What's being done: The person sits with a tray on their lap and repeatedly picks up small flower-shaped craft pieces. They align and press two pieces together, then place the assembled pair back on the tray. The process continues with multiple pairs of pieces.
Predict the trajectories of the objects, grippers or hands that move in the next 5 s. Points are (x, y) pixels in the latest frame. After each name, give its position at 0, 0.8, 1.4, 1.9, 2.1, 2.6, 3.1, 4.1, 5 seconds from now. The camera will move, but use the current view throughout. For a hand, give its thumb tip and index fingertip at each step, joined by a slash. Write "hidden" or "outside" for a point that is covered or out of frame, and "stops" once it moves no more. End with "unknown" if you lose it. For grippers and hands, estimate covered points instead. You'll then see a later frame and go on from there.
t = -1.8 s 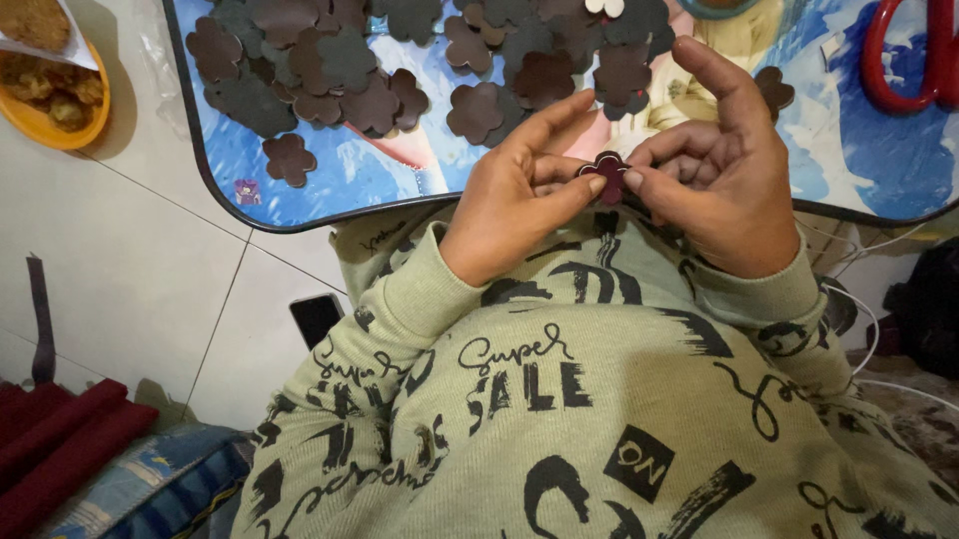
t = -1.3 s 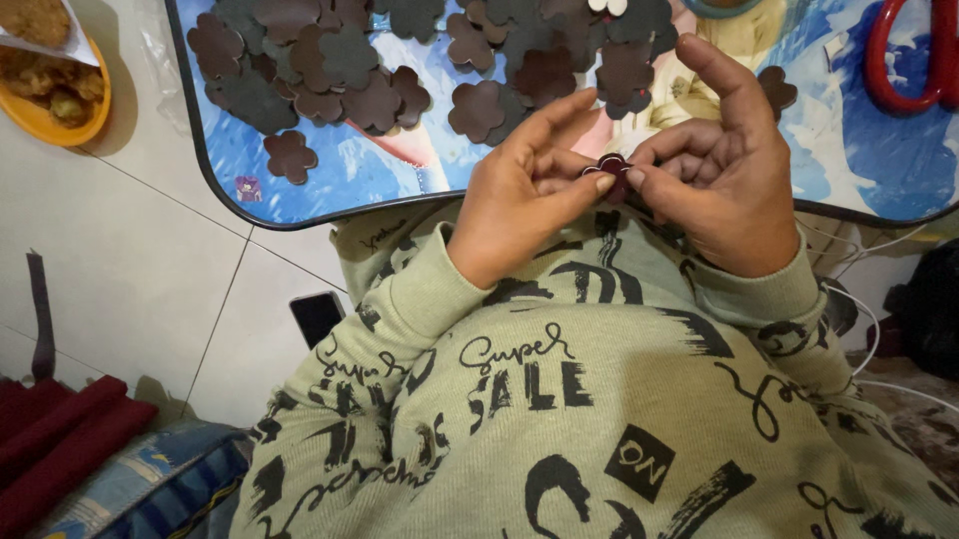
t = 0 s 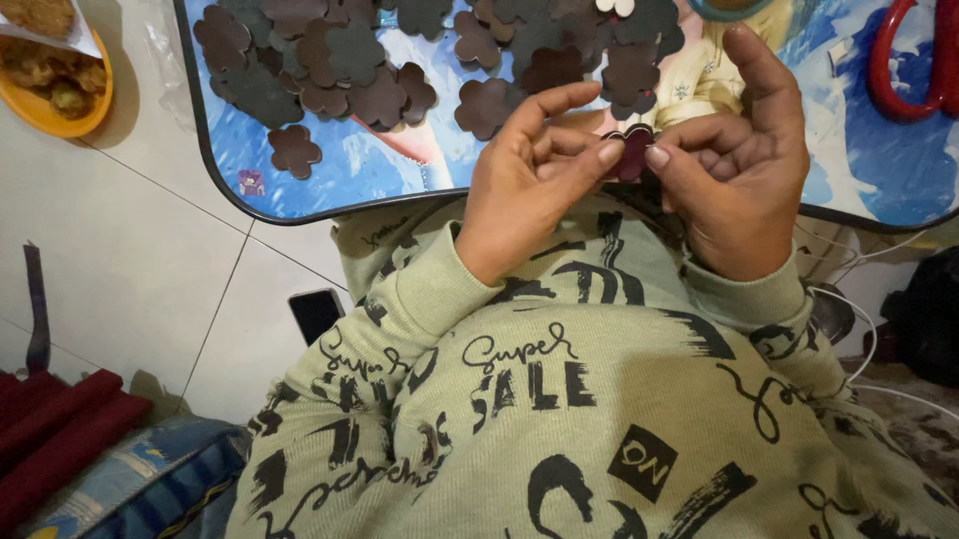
layered maroon and dark flower pair: (631, 151) (650, 143) (648, 136) (650, 132) (653, 134) (648, 148) hidden hidden hidden
left hand: (609, 155)/(594, 89) (635, 150)/(613, 73) (635, 139)/(615, 69) (643, 158)/(624, 64) (651, 160)/(631, 64) (653, 168)/(650, 77) outside outside outside
right hand: (663, 149)/(745, 41) (681, 135)/(765, 17) (682, 133)/(760, 19) (716, 106)/(771, 11) (687, 124)/(758, 14) (677, 141)/(743, 24) (725, 119)/(781, 14) (676, 142)/(725, 35) (660, 145)/(723, 43)

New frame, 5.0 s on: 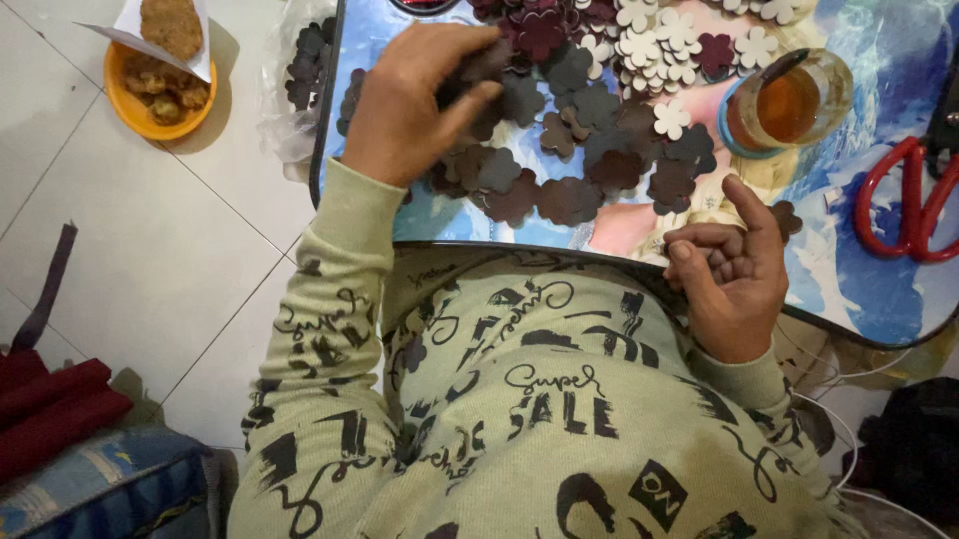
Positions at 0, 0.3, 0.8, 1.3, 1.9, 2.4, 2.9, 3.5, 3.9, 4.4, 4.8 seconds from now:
blue cartoon-print lap tray: (659, 97) (659, 97) (659, 97) (658, 90) (669, 88) (679, 76) (683, 89) (673, 101) (686, 104) (691, 115) (692, 114)
left hand: (489, 90)/(485, 34) (581, 156)/(596, 47) (425, 158)/(377, 96) (294, 145)/(317, 121) (293, 137)/(335, 114) (276, 110)/(329, 89) (294, 97)/(345, 80) (292, 109)/(336, 88) (288, 118)/(330, 91) (314, 134)/(351, 103) (318, 143)/(349, 113)
right hand: (682, 245)/(734, 184) (686, 247)/(737, 186) (686, 278)/(737, 226) (769, 279)/(854, 236) outside (958, 246)/outside (931, 245)/outside (938, 253)/outside (952, 255)/outside (953, 257)/outside unknown

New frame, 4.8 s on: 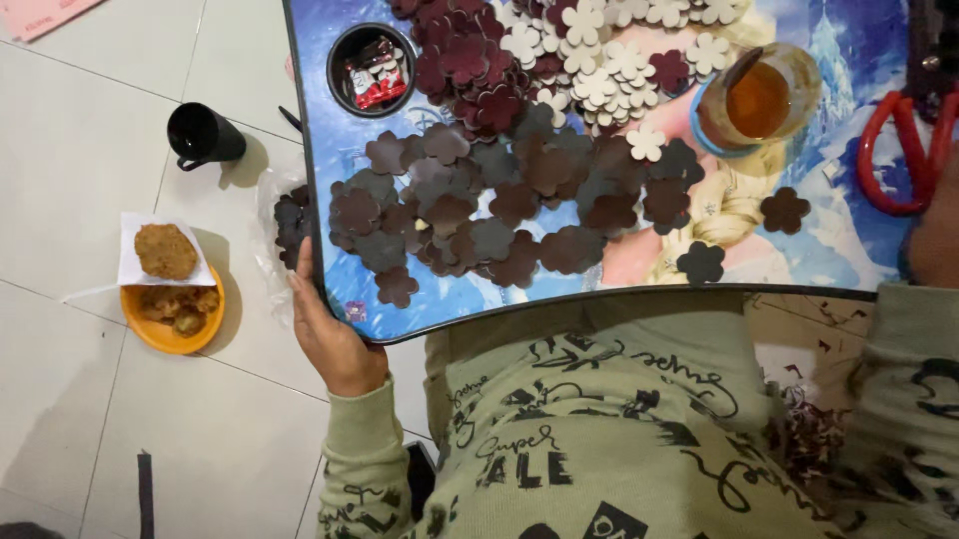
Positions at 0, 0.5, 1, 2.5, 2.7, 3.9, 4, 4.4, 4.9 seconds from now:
blue cartoon-print lap tray: (632, 114) (615, 121) (616, 122) (616, 164) stops
small maroon flower with white back: (646, 142) (646, 142) (646, 142) (624, 147) (625, 148) (666, 250) (666, 251) (664, 256) (660, 303)
left hand: (293, 277)/(313, 235) (226, 310)/(292, 238) (219, 321)/(287, 246) (619, 161)/(609, 126) (620, 162)/(608, 138) (640, 259)/(628, 190) (640, 259)/(626, 191) (633, 258)/(628, 212) (634, 294)/(617, 275)

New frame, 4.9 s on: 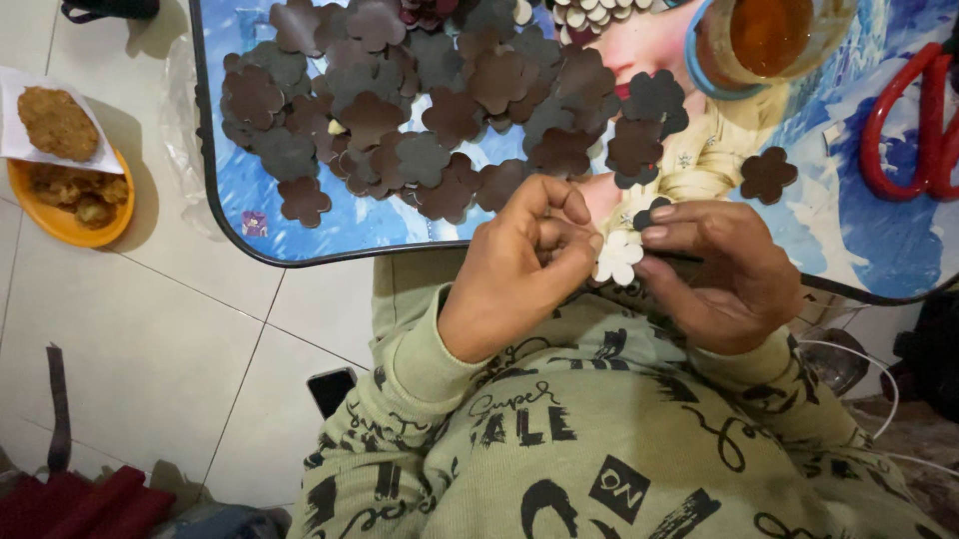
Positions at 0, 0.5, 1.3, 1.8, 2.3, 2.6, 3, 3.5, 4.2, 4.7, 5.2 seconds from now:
small maroon flower with white back: (617, 256) (613, 246) (605, 196) (603, 218) (639, 199) (680, 213) (636, 232) (630, 222) (624, 216) (612, 219) (615, 225)
dark brown flower cutout: (560, 153) (566, 147) (560, 166) (571, 166) (583, 165) (604, 184) (625, 214) (626, 215) (621, 210) (610, 215) (612, 219)
left hand: (593, 243)/(579, 220) (585, 188)/(562, 159) (543, 148)/(533, 143) (560, 155)/(549, 147) (553, 172)/(526, 118) (579, 201)/(544, 109) (594, 216)/(586, 132) (592, 218)/(580, 133) (611, 228)/(573, 128) (601, 218)/(562, 127) (604, 223)/(564, 128)
right hand: (639, 258)/(716, 208) (640, 252)/(682, 179) (620, 180)/(627, 80) (628, 210)/(656, 89) (667, 207)/(749, 74) (708, 209)/(772, 107) (675, 226)/(721, 127) (668, 212)/(715, 124) (658, 211)/(712, 112) (677, 209)/(728, 121) (645, 223)/(694, 128)

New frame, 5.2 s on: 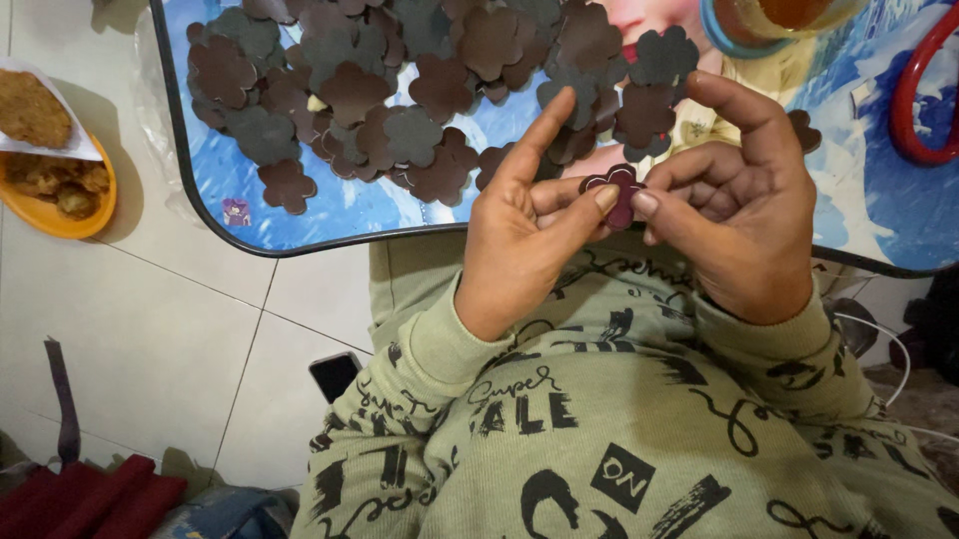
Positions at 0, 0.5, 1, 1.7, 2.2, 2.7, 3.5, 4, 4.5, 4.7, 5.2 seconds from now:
small maroon flower with white back: (616, 198) (617, 200) (620, 196) (619, 201) (623, 190) (629, 195) (630, 191) (627, 193) (625, 193) (520, 59) hidden
dark brown flower cutout: (614, 192) (615, 194) (618, 190) (617, 195) (620, 186) (628, 189) (630, 183) (627, 186) (623, 185) (516, 51) hidden
left hand: (606, 196)/(562, 96) (603, 197)/(560, 98) (607, 204)/(556, 97) (608, 202)/(553, 97) (610, 208)/(547, 93) (625, 229)/(553, 93) (606, 200)/(540, 91) (606, 198)/(533, 91) (609, 189)/(528, 70) (489, 85)/outside (555, 46)/outside
right hand: (649, 196)/(702, 91) (669, 192)/(702, 95) (651, 198)/(709, 91) (648, 203)/(706, 94) (656, 189)/(712, 82) (660, 185)/(720, 93) (651, 187)/(716, 99) (650, 190)/(720, 85) (664, 194)/(730, 92) (678, 184)/(726, 91) (709, 187)/(722, 113)

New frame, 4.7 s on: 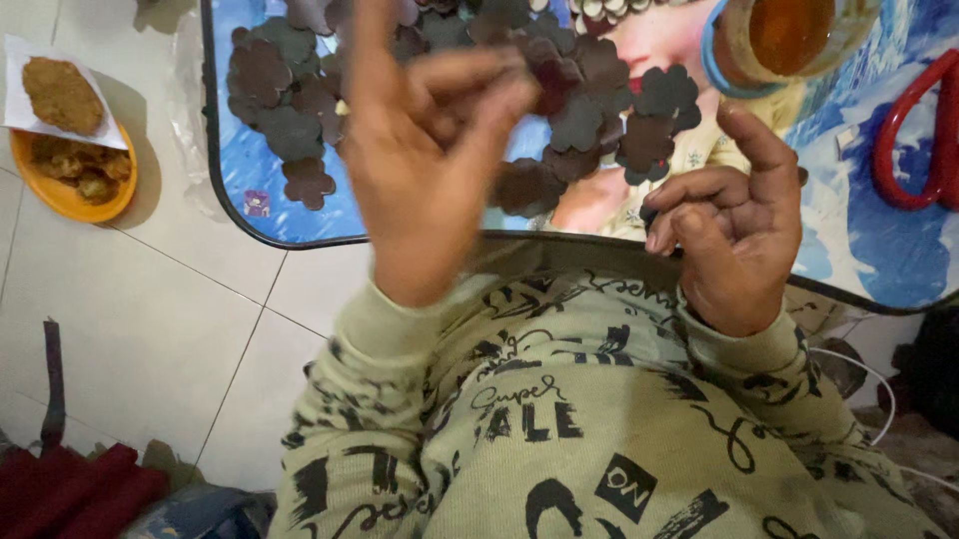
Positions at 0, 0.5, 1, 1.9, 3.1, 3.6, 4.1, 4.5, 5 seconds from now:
small maroon flower with white back: hidden hidden hidden outside (626, 196) (624, 196) (624, 227) (622, 238) (649, 234)
left hand: (517, 100)/outside (580, 69)/(579, 16) (597, 3)/outside (588, 13)/outside (606, 195)/(612, 127) (599, 195)/(593, 112) (605, 215)/(598, 135) (591, 218)/(587, 186) (584, 164)/(596, 118)
right hand: (688, 208)/(738, 122) (719, 212)/(733, 143) (743, 106)/(798, 48) (729, 107)/(795, 49) (664, 222)/(649, 195) (653, 229)/(627, 204) (654, 219)/(707, 181) (652, 240)/(697, 196) (678, 234)/(737, 152)

